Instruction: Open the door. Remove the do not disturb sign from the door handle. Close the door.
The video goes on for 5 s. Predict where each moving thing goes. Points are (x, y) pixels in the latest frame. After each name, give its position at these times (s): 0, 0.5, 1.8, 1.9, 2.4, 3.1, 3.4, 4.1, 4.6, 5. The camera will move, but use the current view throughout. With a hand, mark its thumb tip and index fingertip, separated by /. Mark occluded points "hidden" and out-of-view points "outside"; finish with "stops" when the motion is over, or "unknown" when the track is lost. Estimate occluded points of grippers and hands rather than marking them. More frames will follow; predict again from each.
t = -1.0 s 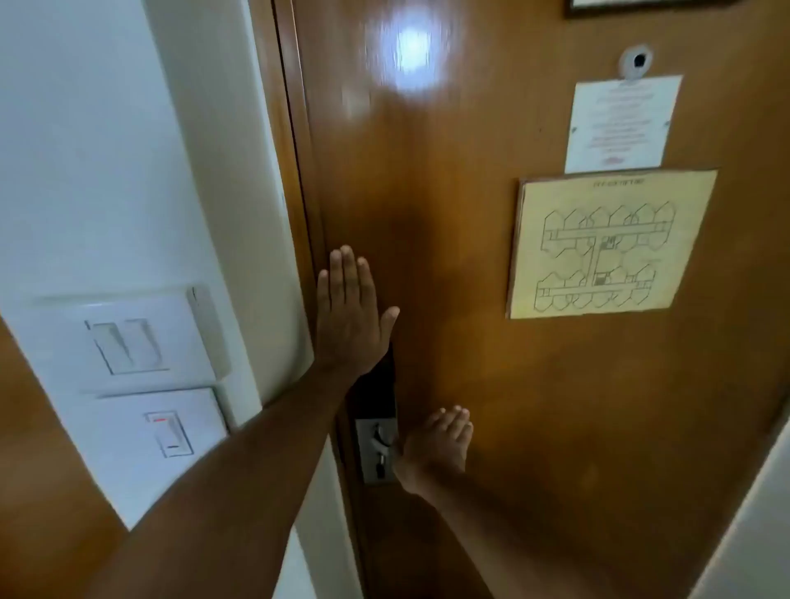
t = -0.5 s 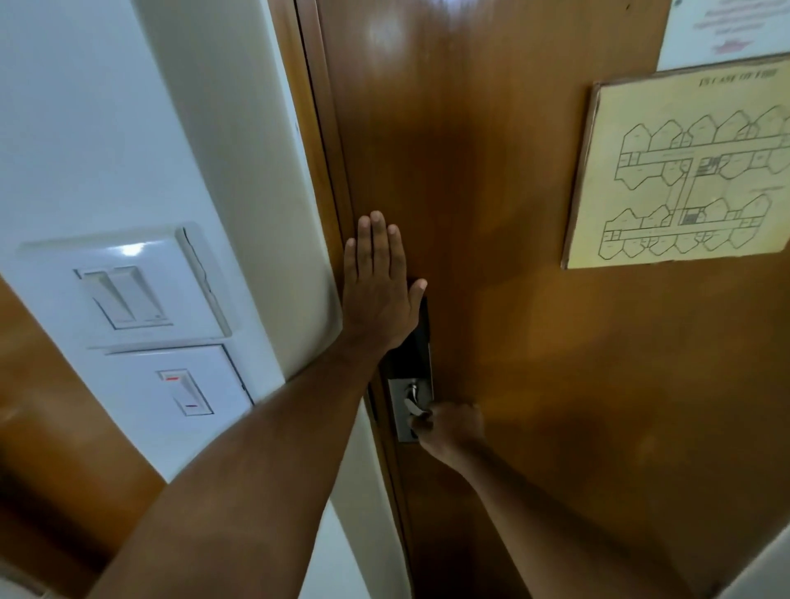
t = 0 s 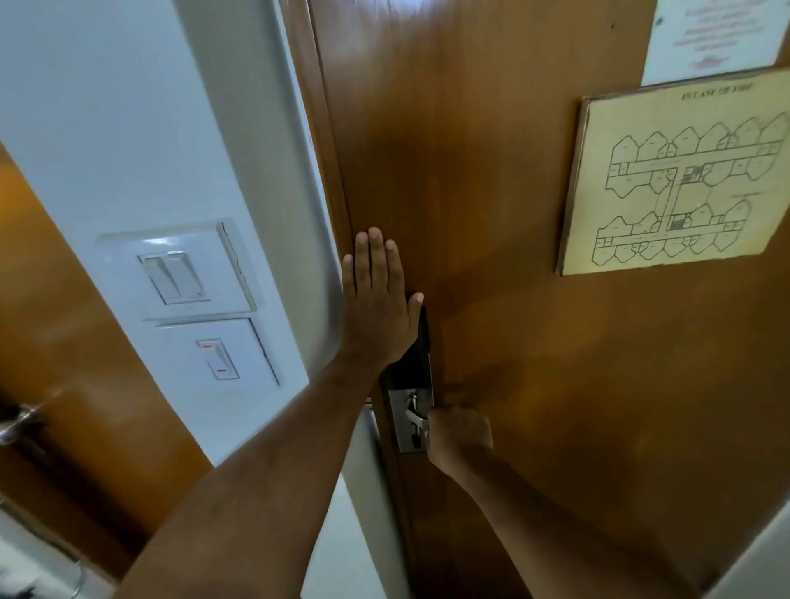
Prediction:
brown wooden door: (568, 296) (593, 341) outside outside outside outside outside outside (604, 404) (590, 321)
white do not disturb sign: hidden hidden hidden hidden hidden outside outside outside (169, 493) (235, 398)
left hand: (417, 289)/(383, 240) (419, 392)/(393, 321) outside outside outside outside outside (666, 548)/(672, 538) (279, 386)/(278, 373) (261, 357)/(260, 343)
right hand: (429, 430)/(435, 428) (461, 525)/(473, 528) unknown

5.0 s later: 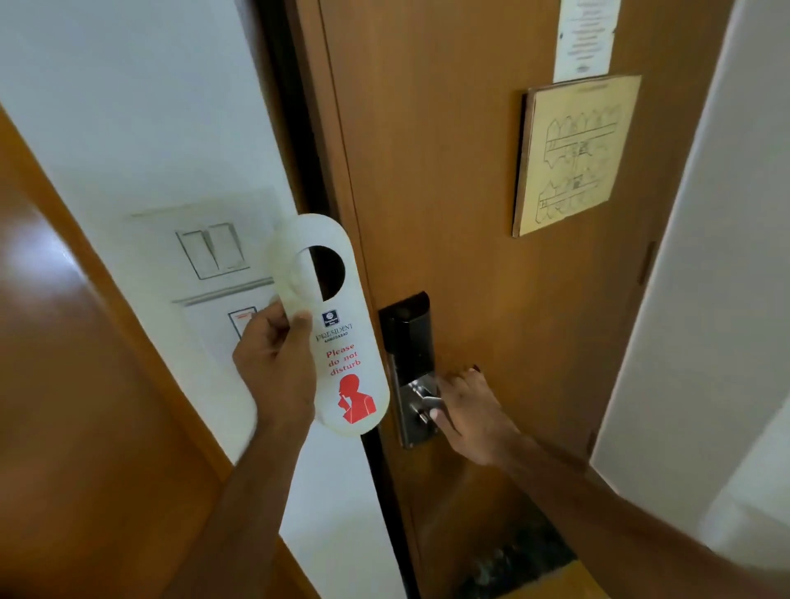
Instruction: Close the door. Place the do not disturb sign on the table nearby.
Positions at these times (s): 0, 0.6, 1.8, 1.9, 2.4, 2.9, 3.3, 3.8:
brown wooden door: (506, 259) (483, 259) (499, 246) stops
white do not disturb sign: (331, 325) (331, 308) (419, 306) (473, 311) outside outside outside outside
left hand: (305, 313)/(305, 299) (301, 317)/(297, 297) (389, 320)/(384, 315) (442, 320)/(433, 312) (699, 415)/(695, 319) outside outside outside
right hand: (432, 407)/(435, 377) (388, 351)/(400, 368) (474, 367)/(478, 320) (502, 404)/(526, 324) outside outside outside outside

